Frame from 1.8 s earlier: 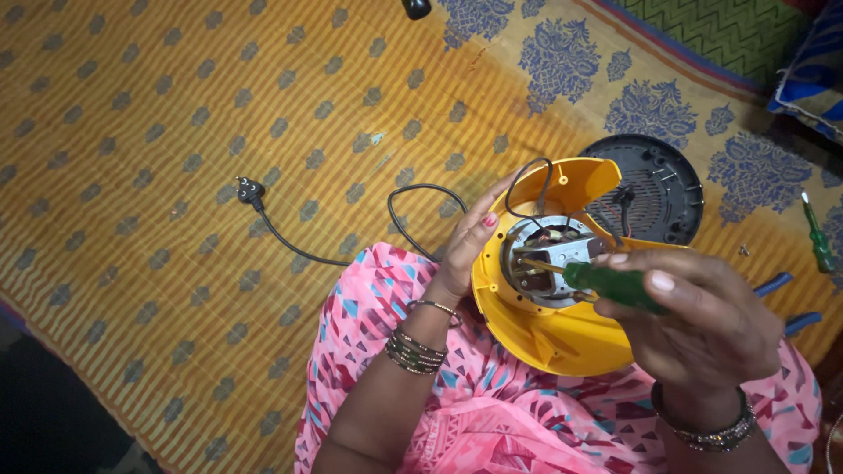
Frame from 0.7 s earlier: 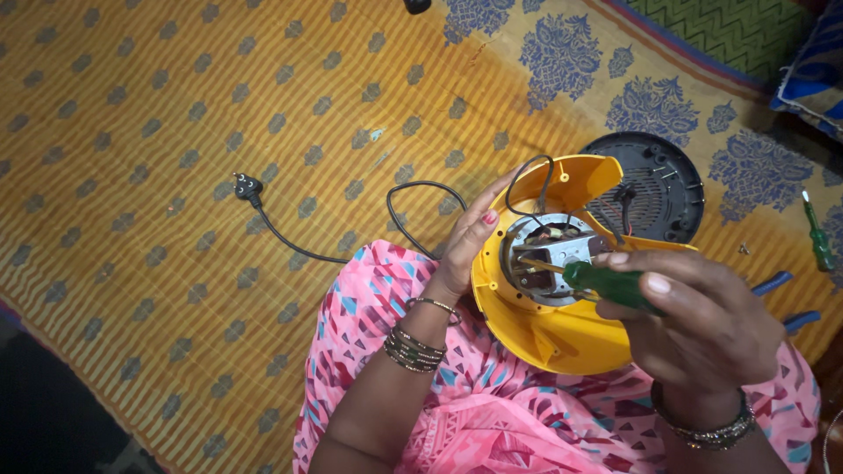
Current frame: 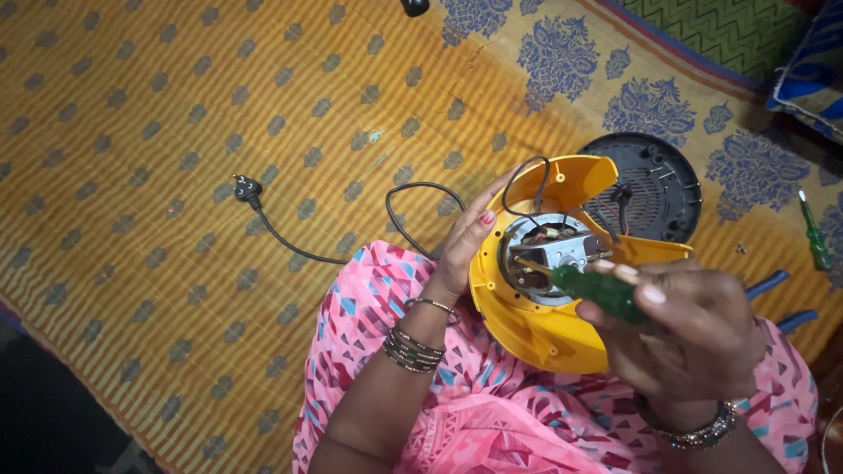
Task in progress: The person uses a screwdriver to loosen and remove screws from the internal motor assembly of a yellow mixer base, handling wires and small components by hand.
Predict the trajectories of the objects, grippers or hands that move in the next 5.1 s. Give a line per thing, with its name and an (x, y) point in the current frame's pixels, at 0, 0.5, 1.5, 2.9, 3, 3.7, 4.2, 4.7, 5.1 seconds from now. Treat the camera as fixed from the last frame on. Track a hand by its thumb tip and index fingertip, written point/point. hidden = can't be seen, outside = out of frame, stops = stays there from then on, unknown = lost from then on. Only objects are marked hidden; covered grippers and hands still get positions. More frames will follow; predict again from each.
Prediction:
right hand: (590, 293)/(632, 282) (590, 293)/(606, 285) (627, 302)/(636, 300) (608, 313)/(614, 309) (598, 326)/(607, 311) (603, 322)/(620, 316) (592, 339)/(612, 319) (599, 332)/(619, 312) (594, 334)/(611, 313)

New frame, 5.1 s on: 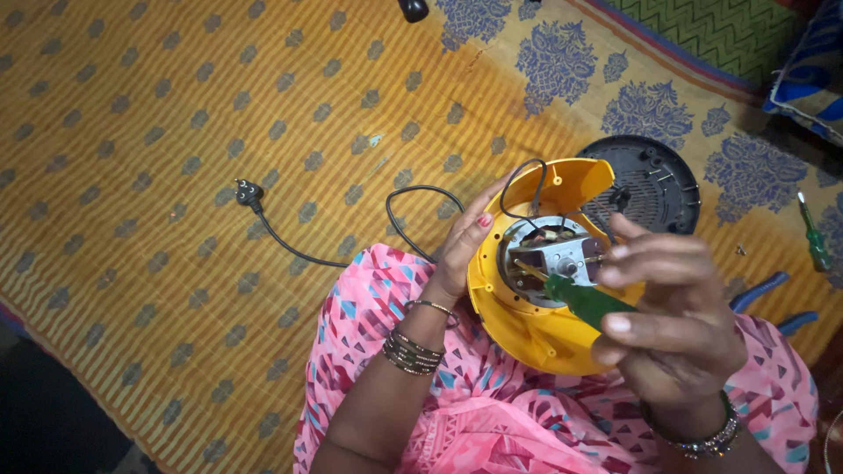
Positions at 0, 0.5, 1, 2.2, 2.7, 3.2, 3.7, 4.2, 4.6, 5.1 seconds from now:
large green-handled screwdriver: (568, 291) (567, 292) (567, 288) (597, 284) (803, 290) outside (767, 178) (769, 176) (763, 175) (756, 179)
left hand: (486, 215)/(516, 176) (485, 213)/(514, 175) (485, 216)/(517, 176) (487, 217)/(517, 176) (484, 222)/(513, 182) (467, 218)/(495, 180) stops
right hand: (589, 332)/(605, 311) (589, 353)/(598, 322) (617, 320)/(607, 325) (651, 305)/(670, 304) (842, 296)/outside outside (804, 172)/outside (801, 173)/(842, 166) stops

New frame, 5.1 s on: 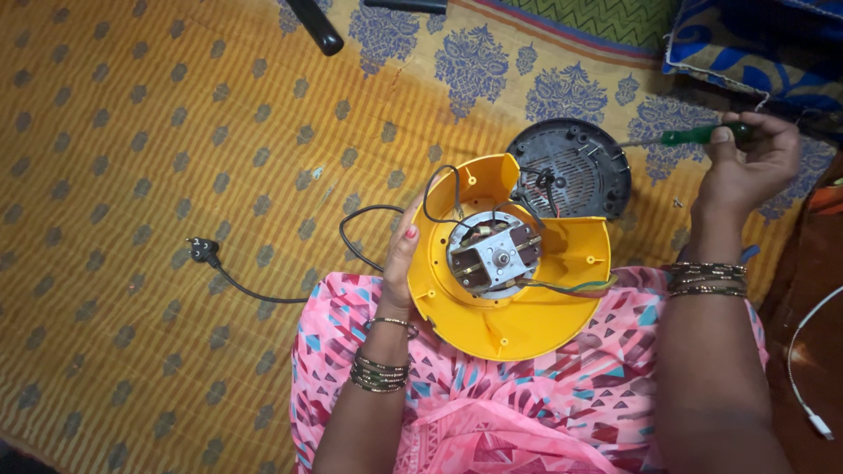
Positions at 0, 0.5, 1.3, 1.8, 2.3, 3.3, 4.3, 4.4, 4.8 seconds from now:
large green-handled screwdriver: (682, 137) (688, 131) (562, 296) (529, 296) (522, 297) (497, 304) (493, 308) (493, 309) (487, 318)
right hand: (718, 124)/(748, 109) (725, 121)/(760, 108) (626, 290)/(661, 252) (566, 325)/(587, 288) (555, 330)/(578, 293) (518, 336)/(535, 310) (511, 332)/(517, 334) (538, 329)/(518, 339) (508, 386)/(508, 354)

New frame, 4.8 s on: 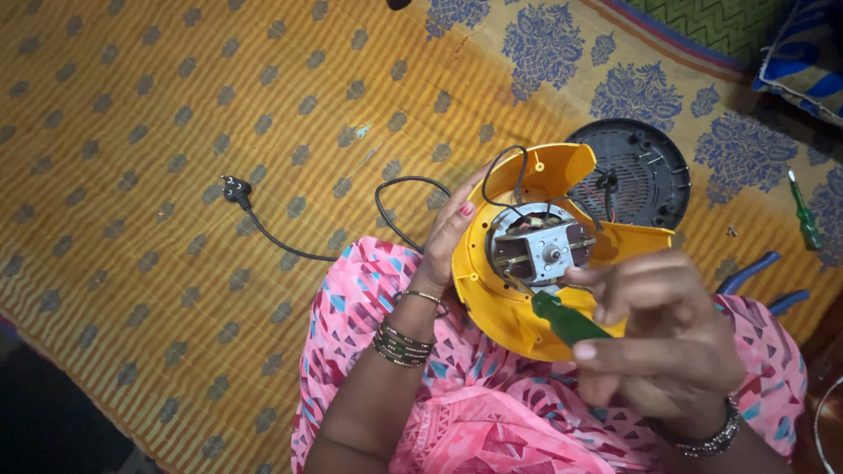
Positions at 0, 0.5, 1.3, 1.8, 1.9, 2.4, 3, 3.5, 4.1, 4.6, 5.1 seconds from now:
large green-handled screwdriver: (553, 311) (550, 308) (557, 302) (555, 305) (549, 309) (555, 307) (557, 307) (557, 304) (565, 298) (558, 308) (560, 304)
right hand: (567, 384)/(574, 352) (576, 360)/(580, 346) (611, 337)/(606, 342) (597, 343)/(594, 341) (594, 346)/(586, 352) (597, 351)/(595, 355) (601, 363)/(603, 354) (603, 353)/(605, 349) (612, 324)/(610, 341) (595, 348)/(602, 345) (608, 330)/(607, 346)

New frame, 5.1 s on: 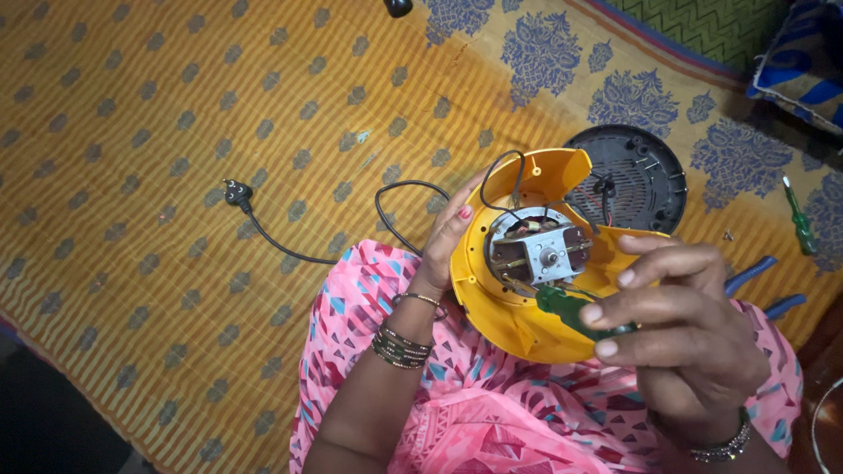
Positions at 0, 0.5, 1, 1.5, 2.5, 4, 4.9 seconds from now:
large green-handled screwdriver: (558, 304) (551, 314) (554, 314) (549, 317) (544, 319) (550, 314) (552, 317)
right hand: (605, 329)/(605, 346) (582, 364)/(585, 371) (574, 371)/(582, 376) (559, 381)/(567, 376) (598, 351)/(571, 382) (584, 375)/(582, 370) (569, 376)/(576, 380)

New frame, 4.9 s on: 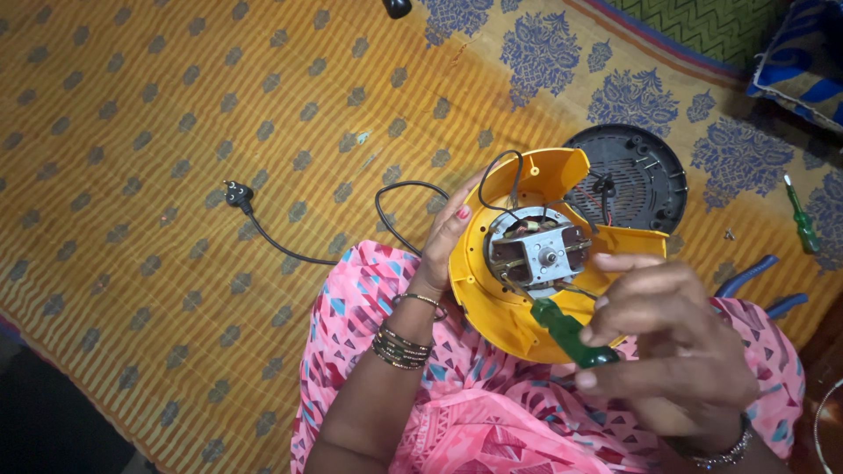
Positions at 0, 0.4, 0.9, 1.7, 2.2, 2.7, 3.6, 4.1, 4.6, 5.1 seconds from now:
large green-handled screwdriver: (553, 317) (543, 317) (550, 314) (553, 313) (553, 313) (557, 312) (580, 317) (754, 313) outside (763, 162)
right hand: (571, 377)/(578, 380) (582, 365)/(571, 369) (592, 363)/(584, 368) (586, 392)/(584, 357) (582, 389)/(585, 368) (583, 358)/(586, 362) (615, 370)/(647, 353) (741, 330)/(788, 328) outside (821, 157)/outside

